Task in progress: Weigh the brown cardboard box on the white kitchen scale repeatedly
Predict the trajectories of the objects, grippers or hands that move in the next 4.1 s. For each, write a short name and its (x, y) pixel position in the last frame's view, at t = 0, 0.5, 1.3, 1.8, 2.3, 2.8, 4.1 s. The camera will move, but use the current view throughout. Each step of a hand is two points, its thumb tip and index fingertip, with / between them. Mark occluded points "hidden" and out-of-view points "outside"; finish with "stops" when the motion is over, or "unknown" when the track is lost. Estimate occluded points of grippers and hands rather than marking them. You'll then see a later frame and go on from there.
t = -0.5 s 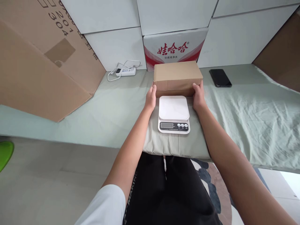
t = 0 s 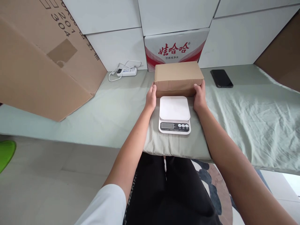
small brown cardboard box: (179, 79) (179, 79) (178, 79) (178, 79) (178, 79) (180, 77) (185, 93)
right hand: (193, 86)/(194, 78) (193, 86)/(194, 78) (194, 85)/(193, 76) (194, 85)/(195, 76) (193, 85)/(194, 78) (195, 87)/(197, 76) (200, 113)/(219, 90)

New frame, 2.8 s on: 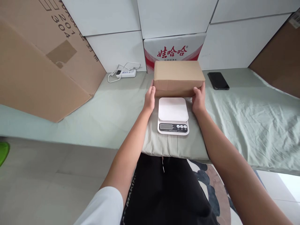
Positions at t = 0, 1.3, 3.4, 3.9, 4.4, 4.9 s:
small brown cardboard box: (179, 79) (183, 94) (177, 81) (176, 82) (176, 81) (178, 76)
left hand: (154, 83)/(158, 79) (150, 109)/(155, 96) (152, 85)/(156, 83) (151, 85)/(156, 84) (148, 85)/(152, 82) (151, 85)/(157, 80)
right hand: (192, 89)/(195, 78) (198, 114)/(216, 91) unknown

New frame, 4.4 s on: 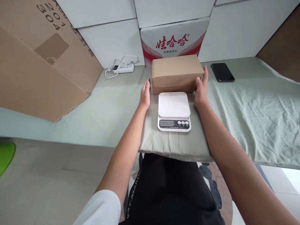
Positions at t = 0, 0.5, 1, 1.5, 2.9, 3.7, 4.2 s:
small brown cardboard box: (177, 74) (179, 68) (183, 87) (183, 88) (177, 74) (181, 64) (182, 89)
left hand: (146, 79)/(152, 76) (149, 79)/(156, 74) (143, 108)/(152, 95) (143, 109)/(148, 93) (152, 82)/(156, 79) (154, 84)/(155, 72) (151, 110)/(154, 96)
right hand: (196, 79)/(201, 67) (198, 78)/(207, 57) (203, 111)/(218, 85) (207, 110)/(221, 83) (199, 79)/(198, 65) (199, 83)/(214, 54) (203, 110)/(218, 86)

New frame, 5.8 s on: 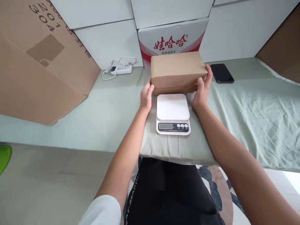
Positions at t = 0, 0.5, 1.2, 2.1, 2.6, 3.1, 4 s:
small brown cardboard box: (178, 73) (175, 76) (175, 75) (182, 93) (184, 94) (192, 63) (176, 76)
left hand: (153, 82)/(156, 77) (152, 82)/(155, 79) (151, 82)/(156, 80) (147, 115)/(149, 98) (147, 116)/(145, 96) (143, 94)/(148, 79) (153, 85)/(153, 80)
right hand: (200, 78)/(204, 64) (195, 79)/(198, 69) (195, 80)/(198, 66) (207, 111)/(217, 89) (218, 108)/(230, 85) unknown

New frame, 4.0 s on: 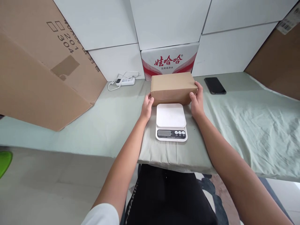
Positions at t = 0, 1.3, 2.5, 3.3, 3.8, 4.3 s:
small brown cardboard box: (173, 89) (179, 98) (180, 104) stops
left hand: (153, 96)/(153, 91) (143, 118)/(148, 103) (145, 121)/(150, 107) stops
right hand: (189, 94)/(193, 81) (197, 119)/(213, 94) (202, 118)/(212, 97) (203, 116)/(205, 100) stops

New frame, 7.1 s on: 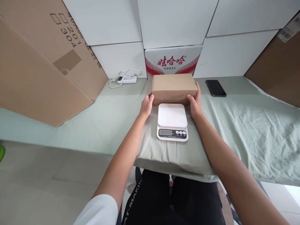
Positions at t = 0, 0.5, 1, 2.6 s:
small brown cardboard box: (173, 89) (174, 89) (175, 89) (180, 104)
left hand: (153, 92)/(154, 93) (153, 93)/(154, 93) (152, 92)/(154, 92) (150, 115)/(151, 108)
right hand: (186, 96)/(195, 82) (186, 96)/(195, 82) (187, 95)/(195, 82) (195, 120)/(209, 100)

